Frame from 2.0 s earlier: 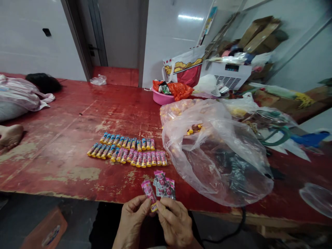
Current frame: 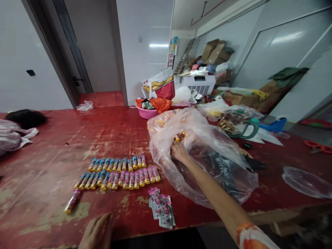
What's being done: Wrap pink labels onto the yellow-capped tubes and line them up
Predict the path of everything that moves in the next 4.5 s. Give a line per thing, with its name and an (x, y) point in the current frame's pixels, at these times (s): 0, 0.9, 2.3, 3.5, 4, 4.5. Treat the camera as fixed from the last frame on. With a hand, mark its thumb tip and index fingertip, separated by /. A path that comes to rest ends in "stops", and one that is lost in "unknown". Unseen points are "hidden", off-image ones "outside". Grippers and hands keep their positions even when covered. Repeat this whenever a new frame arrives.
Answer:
yellow-capped tube: hidden hidden (170, 219) (164, 226) (160, 247) hidden
pink label sleeve: hidden (154, 196) (145, 206) (144, 217) (136, 214) (136, 215)
left hand: (117, 220)/(118, 213) (151, 196)/(150, 197) (147, 209)/(145, 212) (146, 214)/(143, 215) (137, 210)/(137, 213) (135, 211)/(135, 214)
right hand: (169, 149)/(169, 144) (169, 154)/(169, 154) (161, 202)/(166, 209) (158, 209)/(162, 216) (164, 241)/(163, 240) unknown

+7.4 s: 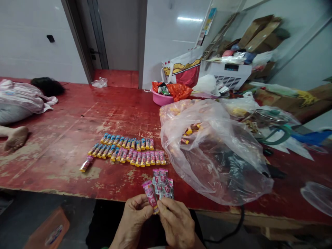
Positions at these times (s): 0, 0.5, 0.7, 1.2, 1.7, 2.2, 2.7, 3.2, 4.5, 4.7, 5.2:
yellow-capped tube: (152, 198) (153, 196) (153, 195) (135, 186) (95, 166) (92, 163) (90, 165) stops
pink label sleeve: (150, 193) (152, 191) (151, 191) (135, 183) (95, 165) (93, 162) (91, 164) stops
yellow-capped tube: hidden hidden hidden hidden hidden hidden hidden hidden (191, 168) (158, 197) (150, 200)
pink label sleeve: hidden hidden hidden hidden hidden hidden hidden (158, 175) (139, 182) (140, 182) (133, 185)
left hand: (155, 208)/(157, 199) (157, 205)/(157, 195) (156, 203)/(157, 195) (139, 188)/(139, 184) (95, 171)/(93, 168) (93, 167)/(88, 165) (117, 182)/(115, 178) (132, 189)/(134, 186) (136, 177)/(138, 179) (136, 176)/(139, 178) (130, 179)/(136, 179)
right hand: (165, 211)/(158, 204) (166, 211)/(159, 202) (166, 209)/(159, 200) (157, 209)/(152, 206) (161, 206)/(154, 206) (179, 181)/(172, 181) (167, 169)/(164, 175) (164, 173)/(161, 179) (182, 164)/(179, 160) (168, 203)/(160, 193) (157, 207)/(151, 196)

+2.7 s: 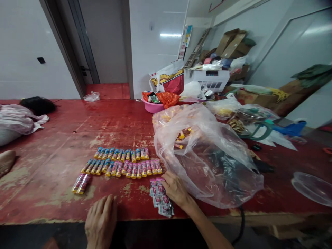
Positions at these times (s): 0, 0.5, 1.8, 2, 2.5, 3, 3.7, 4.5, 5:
yellow-capped tube: hidden hidden (186, 174) (155, 211) (148, 215) (143, 216) (144, 215) (150, 221) (152, 219)
pink label sleeve: hidden (155, 186) (135, 197) (137, 196) (129, 201) (130, 202) (136, 200) (147, 212) (150, 212)
left hand: (113, 200)/(111, 196) (129, 206)/(131, 202) (132, 191)/(134, 194) (132, 190)/(136, 192) (125, 194)/(132, 194) (124, 196)/(132, 197) (137, 203)/(137, 204) (150, 224)/(155, 214) (151, 220)/(157, 216)
right hand: (163, 179)/(161, 185) (161, 183)/(159, 190) (177, 171)/(174, 168) (166, 216)/(157, 206) (155, 222)/(148, 211) (154, 224)/(148, 214) (148, 229)/(144, 223) (161, 232)/(157, 229) (163, 232)/(159, 232)

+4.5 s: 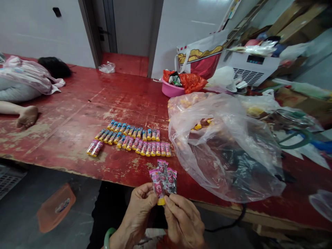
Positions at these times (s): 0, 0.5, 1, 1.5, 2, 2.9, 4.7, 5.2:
yellow-capped tube: (159, 192) (160, 191) (160, 189) (158, 188) (158, 187) (104, 155) (102, 151) (102, 151)
pink label sleeve: (157, 184) (159, 185) (158, 183) (156, 183) (156, 183) (105, 153) (103, 150) (103, 150)
left hand: (160, 194)/(163, 187) (161, 191)/(165, 189) (161, 194)/(162, 188) (163, 196)/(163, 188) (161, 198)/(165, 187) (106, 158)/(103, 154) (138, 167)/(141, 160) unknown
right hand: (168, 202)/(166, 200) (170, 203)/(167, 202) (169, 203)/(166, 200) (168, 201)/(165, 198) (167, 200)/(164, 199) (168, 200)/(161, 198) (199, 112)/(201, 111) unknown

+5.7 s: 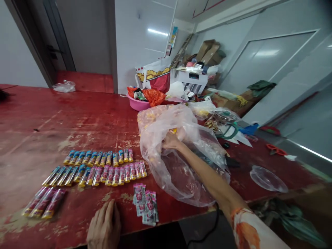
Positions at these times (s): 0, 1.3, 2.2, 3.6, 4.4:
yellow-capped tube: hidden hidden hidden (182, 176) (136, 240)
pink label sleeve: hidden hidden (139, 199) (127, 223) (114, 229)
left hand: (113, 204)/(113, 199) (115, 206)/(115, 201) (114, 208)/(115, 202) (126, 221)/(127, 221) (116, 226)/(116, 223)

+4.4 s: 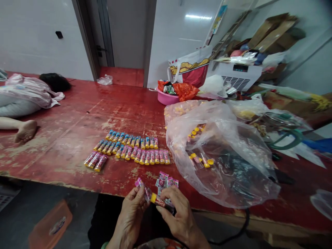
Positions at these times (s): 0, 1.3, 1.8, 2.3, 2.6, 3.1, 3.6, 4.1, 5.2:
yellow-capped tube: (160, 202) (162, 213) (160, 219) (161, 216) (156, 214) (155, 211) (155, 208) (152, 208) hidden
pink label sleeve: (143, 190) (146, 195) (145, 205) (150, 202) (148, 201) (150, 203) (152, 203) (150, 203) hidden
left hand: (145, 187)/(144, 187) (150, 195)/(148, 192) (151, 212)/(147, 202) (152, 205)/(153, 205) (151, 203)/(151, 199) (155, 209)/(156, 206) (155, 208)/(157, 206) (154, 208)/(155, 202) unknown

